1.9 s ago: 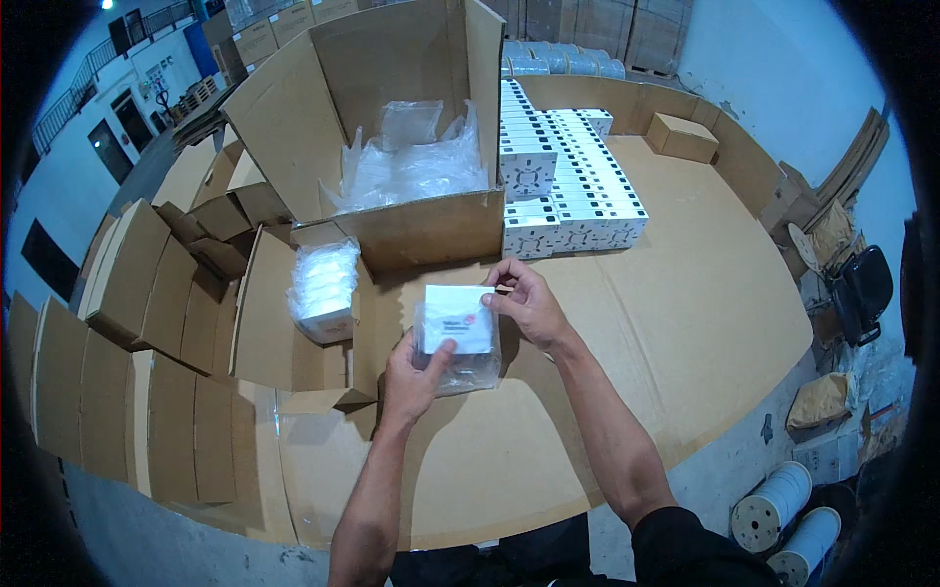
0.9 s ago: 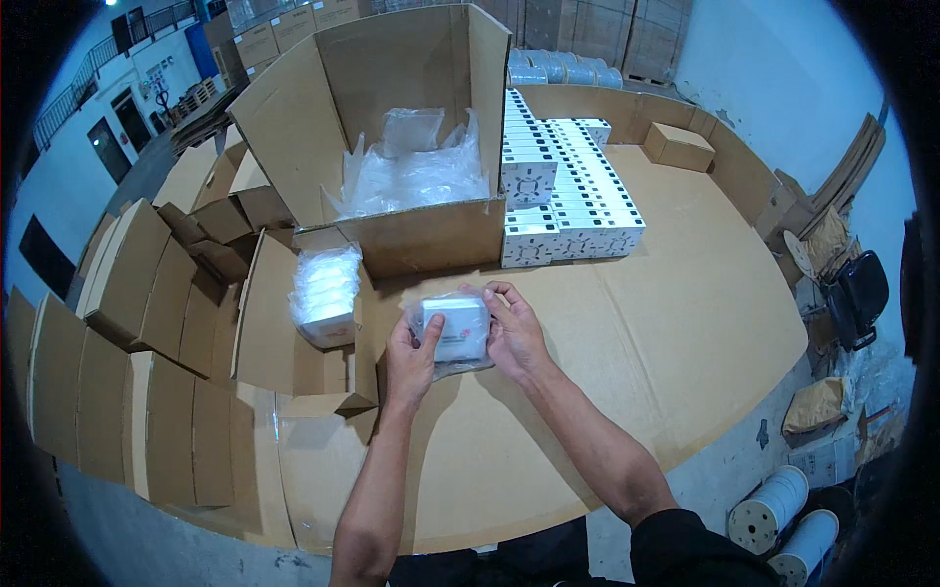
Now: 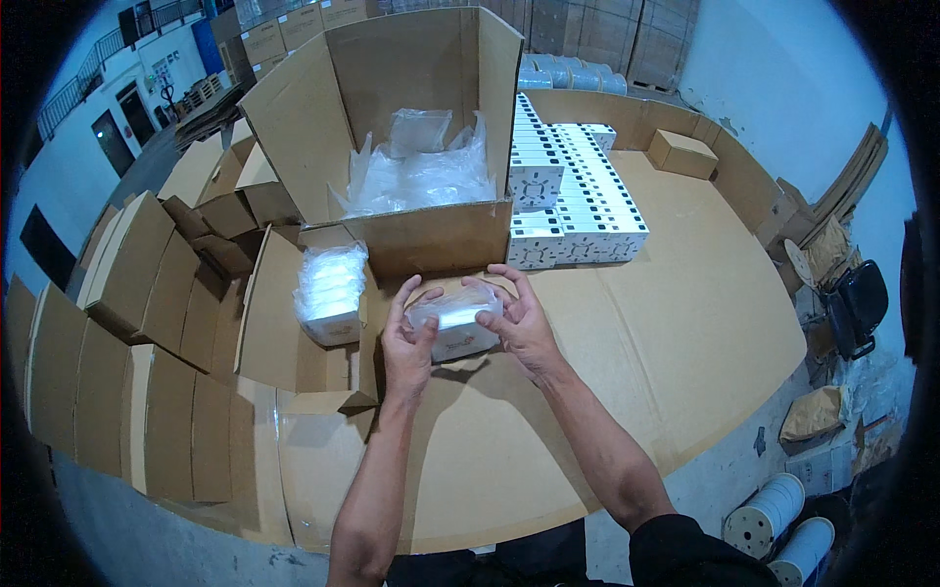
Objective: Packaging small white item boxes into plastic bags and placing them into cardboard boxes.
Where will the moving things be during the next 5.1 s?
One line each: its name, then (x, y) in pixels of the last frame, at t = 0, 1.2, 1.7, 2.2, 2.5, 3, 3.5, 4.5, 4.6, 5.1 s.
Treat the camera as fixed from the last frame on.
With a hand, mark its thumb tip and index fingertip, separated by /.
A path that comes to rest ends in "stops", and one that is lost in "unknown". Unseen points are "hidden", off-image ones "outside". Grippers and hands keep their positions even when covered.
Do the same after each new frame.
small white box: (461, 329) (462, 336) (462, 334) (467, 336) (474, 334) (464, 335) (461, 340) (328, 295) (321, 305) (326, 326)
clear plastic bag: (457, 321) (459, 330) (459, 328) (464, 333) (474, 332) (464, 333) (461, 338) (321, 291) (316, 302) (323, 323)
left hand: (429, 310)/(424, 283) (428, 319)/(420, 329) (429, 318)/(419, 327) (432, 321)/(412, 305) (451, 337)/(462, 322) (453, 333)/(443, 312) (461, 339)/(454, 320) (449, 506)/(420, 460) stops
right hand: (485, 307)/(485, 279) (483, 315)/(498, 319) (487, 339)/(476, 323) (483, 331)/(473, 312) (482, 332)/(471, 313) (484, 334)/(475, 312) (487, 340)/(478, 323) (378, 295)/(380, 271) (366, 300)/(368, 279) (357, 323)/(356, 307)

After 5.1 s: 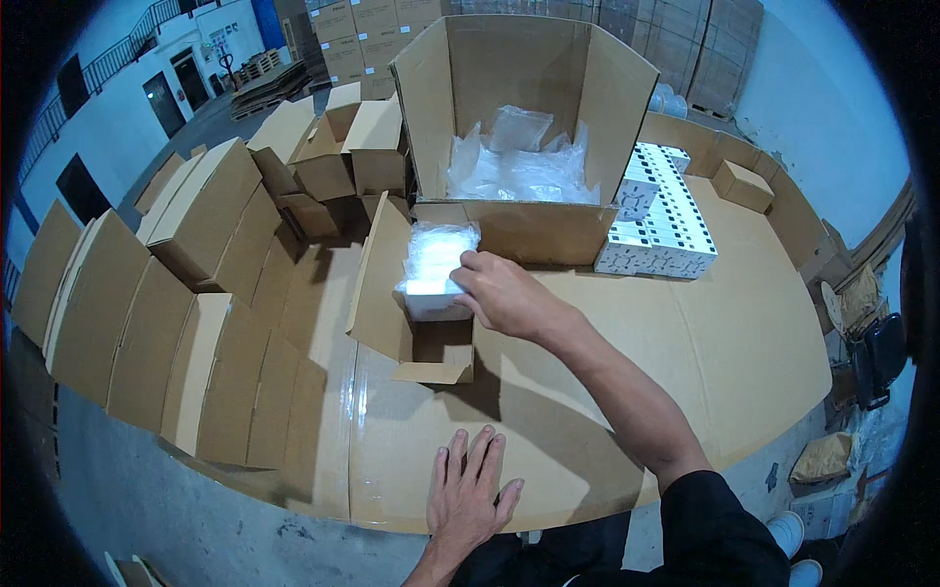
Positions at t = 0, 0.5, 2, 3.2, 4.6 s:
small white box: hidden hidden (673, 161) (675, 180) (626, 298)
left hand: (518, 485)/(498, 440) (515, 485)/(497, 440) (574, 344)/(573, 313) (571, 342)/(573, 315) (566, 327)/(558, 308)
right hand: (461, 300)/(461, 285) (453, 304)/(440, 292) (680, 182)/(678, 156) (684, 187)/(683, 173) (639, 300)/(643, 280)

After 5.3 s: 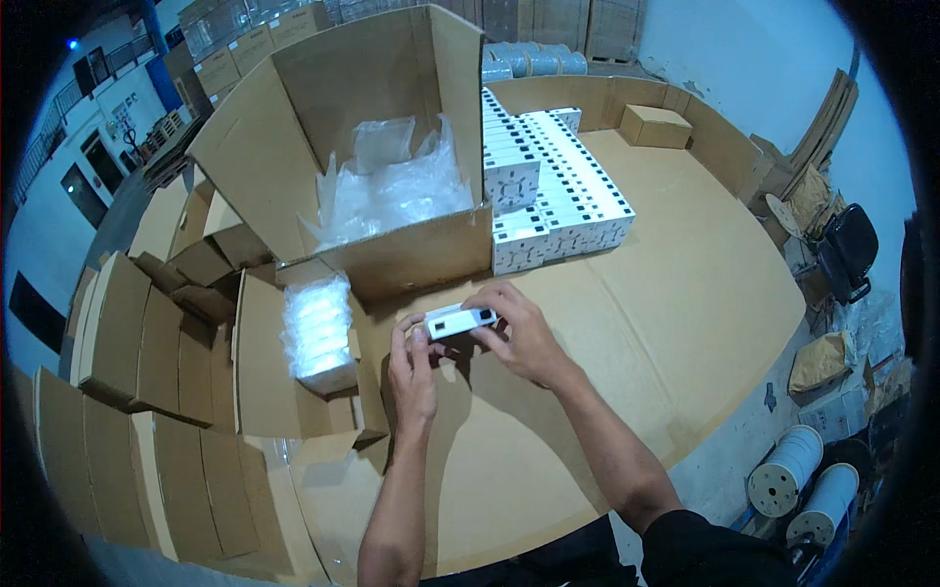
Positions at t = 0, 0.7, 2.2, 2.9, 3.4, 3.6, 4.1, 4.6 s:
clear plastic bag: (383, 142) (383, 142) (385, 142) (395, 148) (392, 164) (382, 137) (349, 85) (468, 346)
left hand: (420, 329)/(420, 317) (431, 329)/(415, 307) (366, 154)/(358, 138) (376, 150)/(372, 140) (386, 169)/(381, 161) (379, 140)/(377, 137) (337, 78)/(340, 81) (448, 343)/(447, 339)
right hand: (477, 328)/(472, 306) (483, 317)/(485, 286) (503, 330)/(496, 320) (503, 328)/(495, 321) (499, 329)/(495, 318) (501, 328)/(496, 319) (499, 321)/(492, 314) (531, 296)/(505, 303)

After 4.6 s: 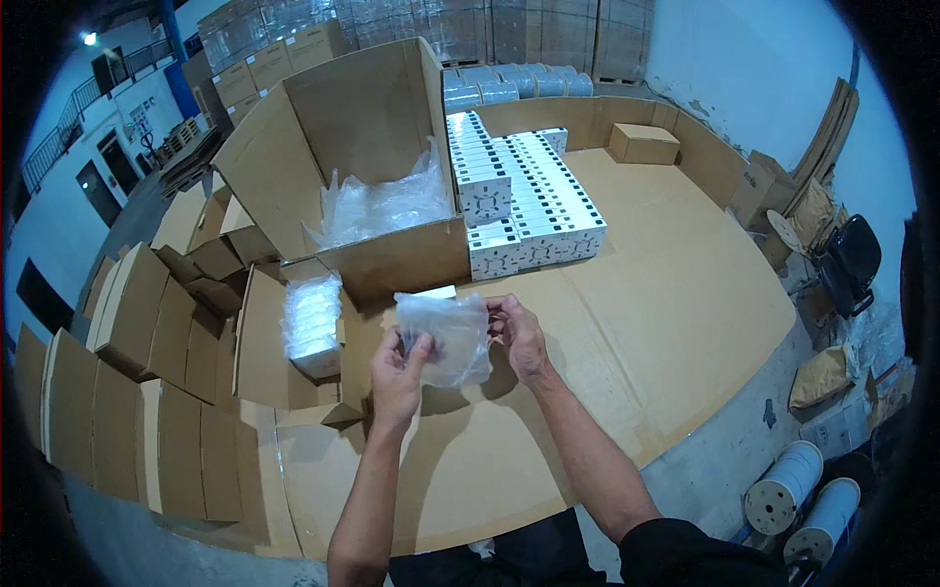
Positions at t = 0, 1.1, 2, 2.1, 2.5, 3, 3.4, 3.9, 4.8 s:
clear plastic bag: (445, 339) (436, 363) (454, 377) (454, 377) (457, 373) (479, 361) (441, 342) (446, 351) (449, 362)
left hand: (425, 334)/(425, 331) (406, 340)/(411, 342) (423, 346)/(410, 339) (422, 346)/(408, 340) (405, 341)/(401, 338) (422, 353)/(414, 335) (427, 358)/(424, 351) (426, 347)/(428, 344) (420, 348)/(409, 336)
right hand: (505, 298)/(483, 305) (455, 330)/(454, 335) (463, 330)/(460, 333) (469, 320)/(464, 326) (464, 328)/(464, 339) (494, 312)/(490, 333) (505, 299)/(489, 302) (469, 328)/(470, 341) (472, 331)/(471, 340)

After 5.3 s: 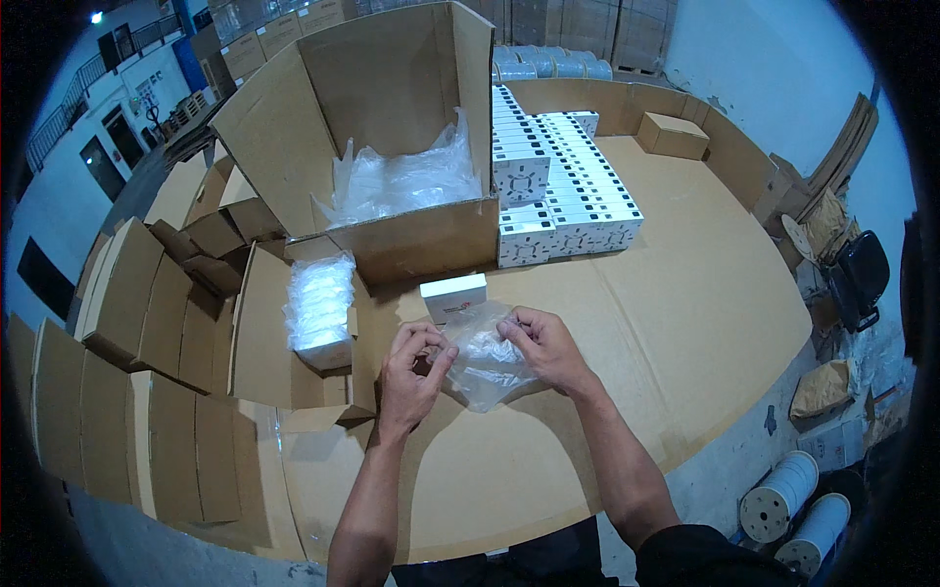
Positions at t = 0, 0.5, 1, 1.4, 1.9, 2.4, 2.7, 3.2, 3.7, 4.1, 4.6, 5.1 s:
clear plastic bag: (483, 357) (506, 367) (512, 367) (498, 362) (469, 338) (474, 356) (459, 348) (457, 354) (456, 362) (448, 359) (445, 366) (459, 352)
left hand: (454, 355)/(443, 349) (466, 372)/(456, 366) (480, 383)/(473, 378) (471, 380)/(443, 380) (456, 352)/(444, 330) (447, 344)/(446, 352) (435, 341)/(437, 351) (464, 355)/(435, 331) (473, 365)/(450, 338) (463, 359)/(440, 333) (470, 384)/(440, 352) (471, 380)/(444, 348)
right hand: (500, 325)/(501, 340) (517, 323)/(514, 341) (516, 322)/(508, 339) (512, 332)/(511, 350) (501, 314)/(496, 331) (505, 309)/(497, 320) (490, 321)/(490, 335) (490, 324)/(489, 329) (470, 343)/(470, 318) (460, 350)/(460, 341) (442, 345)/(439, 330) (486, 306)/(470, 272)

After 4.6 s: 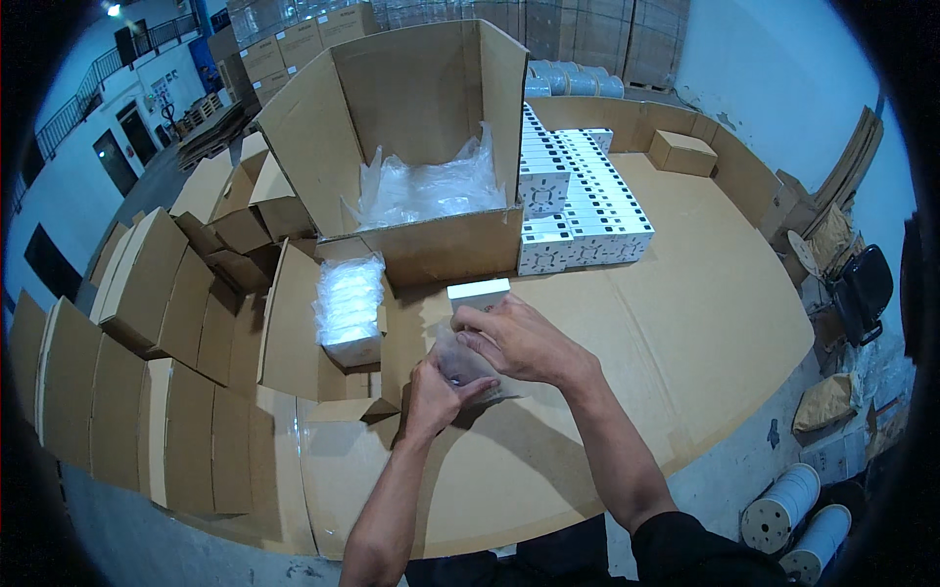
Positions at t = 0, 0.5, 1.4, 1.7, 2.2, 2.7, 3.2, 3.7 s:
small white box: (479, 296) (479, 296) (476, 300) (484, 278) (486, 263) (488, 283) (482, 308) (474, 324)
clear plastic bag: (467, 365) (480, 353) (477, 349) (477, 350) (479, 355) (474, 348) (475, 357) (474, 359)
left hand: (489, 384)/(461, 354) (491, 379)/(465, 349) (490, 375)/(458, 340) (491, 376)/(459, 341) (493, 377)/(462, 341) (488, 372)/(457, 336) (489, 371)/(457, 338) (461, 337)/(457, 334)
right hand: (467, 344)/(464, 329) (509, 308)/(495, 276) (499, 303)/(494, 286) (514, 284)/(517, 263) (523, 278)/(533, 266) (527, 281)/(534, 272) (514, 293)/(523, 282) (500, 303)/(506, 290)

